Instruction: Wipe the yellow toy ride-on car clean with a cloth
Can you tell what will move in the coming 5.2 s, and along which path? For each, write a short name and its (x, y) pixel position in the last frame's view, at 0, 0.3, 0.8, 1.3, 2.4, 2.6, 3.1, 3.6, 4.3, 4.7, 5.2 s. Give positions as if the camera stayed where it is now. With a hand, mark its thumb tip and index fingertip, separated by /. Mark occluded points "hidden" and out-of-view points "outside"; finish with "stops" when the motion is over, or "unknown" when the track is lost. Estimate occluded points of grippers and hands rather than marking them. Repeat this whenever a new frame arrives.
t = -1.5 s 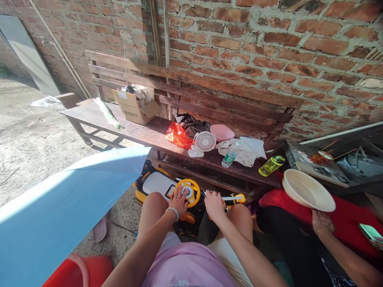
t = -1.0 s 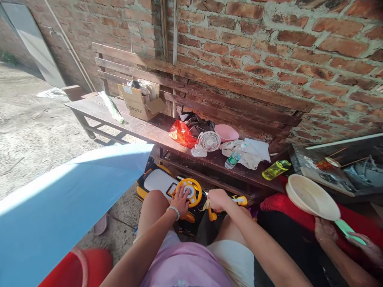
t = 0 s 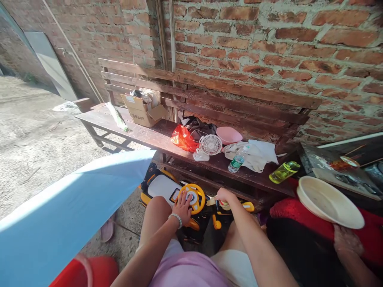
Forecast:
pale yellow cleaning cloth: (214, 202) (215, 200) (222, 201) (232, 206) (240, 216) (232, 212) (231, 206) (230, 209) (222, 206) (218, 226) (219, 217)

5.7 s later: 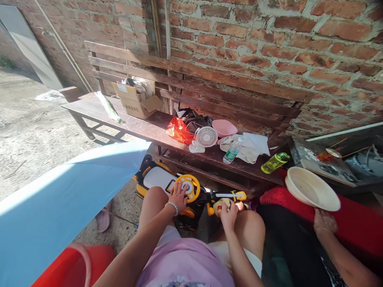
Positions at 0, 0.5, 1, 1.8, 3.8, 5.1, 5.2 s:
pale yellow cleaning cloth: (221, 206) (212, 203) (216, 206) (219, 204) (197, 205) (200, 203) (198, 206)
right hand: (224, 202)/(225, 199) (209, 202)/(211, 202) (218, 202)/(220, 203) (221, 207)/(217, 202) (198, 195)/(196, 198) (199, 201)/(205, 193) (197, 207)/(205, 195)

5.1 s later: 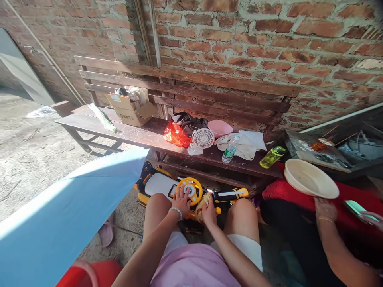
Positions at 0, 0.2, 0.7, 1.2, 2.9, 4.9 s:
pale yellow cleaning cloth: (203, 205) (201, 208) (200, 214) (194, 212) hidden hidden
right hand: (202, 203)/(207, 194) (201, 209)/(208, 196) (203, 213)/(208, 198) (198, 220)/(194, 206) (186, 216)/(184, 209) unknown

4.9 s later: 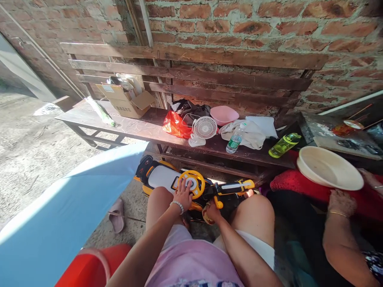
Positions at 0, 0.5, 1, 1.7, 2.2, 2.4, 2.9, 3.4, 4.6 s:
pale yellow cleaning cloth: hidden (195, 219) (204, 199) (215, 173) (195, 172) (195, 174) (210, 180) (208, 180) (235, 180)
left hand: (190, 196)/(190, 181) (190, 196)/(190, 181) (191, 195)/(190, 181) (190, 185)/(189, 175) (189, 186)/(191, 177) (190, 186)/(191, 178) (190, 186)/(192, 178) (189, 185)/(191, 177) (189, 183)/(191, 175)

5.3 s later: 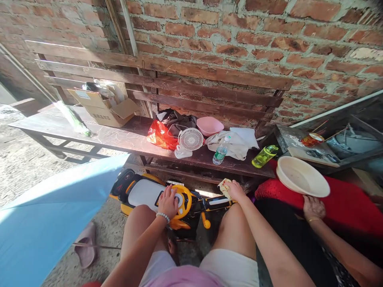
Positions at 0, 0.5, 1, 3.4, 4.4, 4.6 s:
pale yellow cleaning cloth: (225, 187) (205, 180) (167, 190) (186, 192) (181, 222) (183, 202)
left hand: (175, 198)/(176, 190) (171, 203)/(164, 190) (176, 208)/(178, 210) unknown
right hand: (226, 191)/(223, 187) (208, 185)/(205, 175) (171, 194)/(166, 192) (191, 198)/(184, 192) (182, 221)/(180, 220) (182, 206)/(181, 199)

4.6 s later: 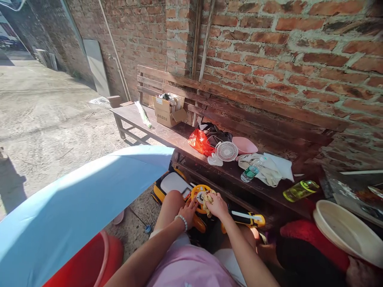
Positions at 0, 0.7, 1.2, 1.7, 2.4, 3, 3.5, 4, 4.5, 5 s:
pale yellow cleaning cloth: (208, 200) (207, 203) (206, 212) (215, 188) (212, 187) (198, 187) (204, 184) (208, 205) (217, 184) (215, 191)
right hand: (207, 203)/(206, 197) (207, 198)/(209, 196) (204, 211)/(205, 212) (215, 189)/(213, 185) (209, 192)/(213, 185) (201, 195)/(197, 187) (205, 192)/(204, 185) (205, 215)/(206, 208) (216, 191)/(217, 182) (212, 195)/(216, 190)

